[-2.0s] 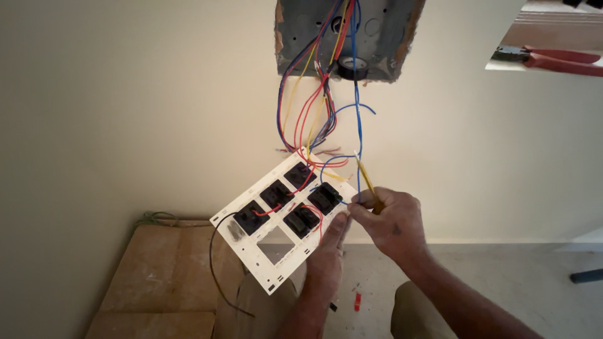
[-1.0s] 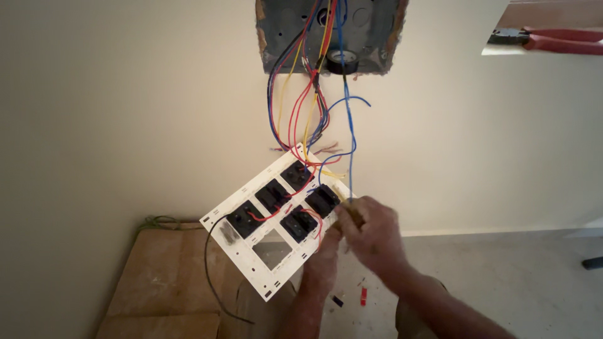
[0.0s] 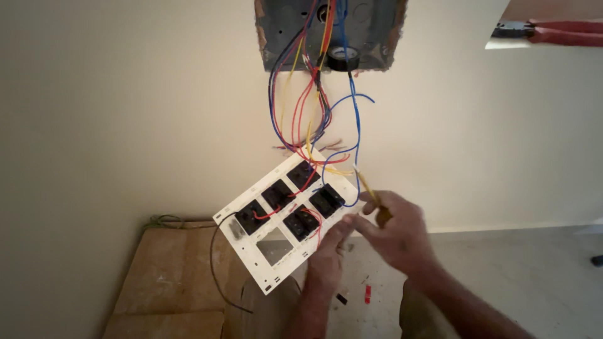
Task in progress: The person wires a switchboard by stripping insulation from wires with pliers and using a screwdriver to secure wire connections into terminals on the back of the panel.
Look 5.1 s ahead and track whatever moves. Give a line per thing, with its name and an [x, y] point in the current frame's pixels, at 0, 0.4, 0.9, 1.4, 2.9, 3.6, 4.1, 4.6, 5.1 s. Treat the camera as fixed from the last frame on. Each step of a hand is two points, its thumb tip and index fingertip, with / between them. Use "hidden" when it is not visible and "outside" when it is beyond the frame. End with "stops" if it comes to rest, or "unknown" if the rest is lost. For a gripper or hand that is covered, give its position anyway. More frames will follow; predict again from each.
white switchboard panel: [285, 218] [287, 214] [292, 212] [293, 211] [295, 209] stops
yellow screwdriver: [370, 192] [406, 212] [397, 190] [381, 189] [375, 189] [371, 191] [380, 188] [380, 191] [374, 190]
left hand: [342, 222]/[344, 211] [347, 219]/[339, 199] [350, 221]/[349, 205] [349, 223]/[329, 197] [353, 223]/[352, 206] [352, 224]/[351, 205] [350, 221]/[344, 200] [350, 223]/[346, 202] [354, 224]/[349, 207]
right hand: [349, 218]/[365, 206] [421, 226]/[415, 212] [395, 197]/[394, 185] [380, 201]/[391, 189] [386, 192]/[390, 181] [377, 201]/[392, 188] [379, 200]/[389, 185] [382, 199]/[387, 186] [388, 197]/[405, 180]

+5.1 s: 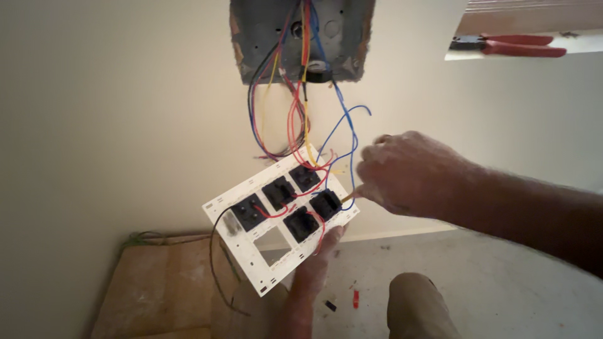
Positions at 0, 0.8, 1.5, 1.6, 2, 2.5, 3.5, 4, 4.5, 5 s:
white switchboard panel: [281, 218] [278, 220] [282, 217] [283, 217] [279, 216] [278, 218] [286, 224] [288, 227] stops
yellow screwdriver: [353, 196] [363, 193] [363, 198] [372, 194] [372, 202] [370, 205] [397, 171] [380, 171] [364, 120] [356, 145]
left hand: [339, 230]/[332, 213] [336, 228]/[330, 209] [339, 227]/[331, 211] [340, 227]/[333, 212] [328, 232]/[321, 215] [333, 233]/[322, 222] [342, 237]/[339, 221] [341, 239]/[334, 221] [343, 243]/[344, 227] [342, 244]/[343, 230]
right hand: [367, 201]/[382, 183] [368, 202]/[374, 188] [370, 203]/[392, 197] [371, 202]/[382, 190] [379, 203]/[405, 210] [380, 209]/[397, 214] [404, 183]/[412, 174] [380, 184]/[397, 178] [359, 135]/[369, 143] [306, 176]/[313, 171]

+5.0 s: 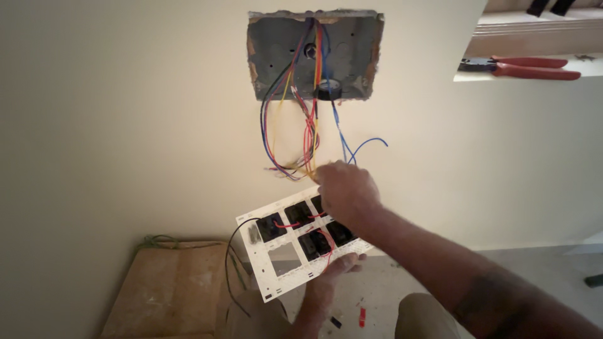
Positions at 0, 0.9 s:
yellow screwdriver: [368, 161] [354, 204]
pair of red wires: [308, 141] [345, 162]
right hand: [318, 188]/[325, 184] [357, 224]/[365, 220]

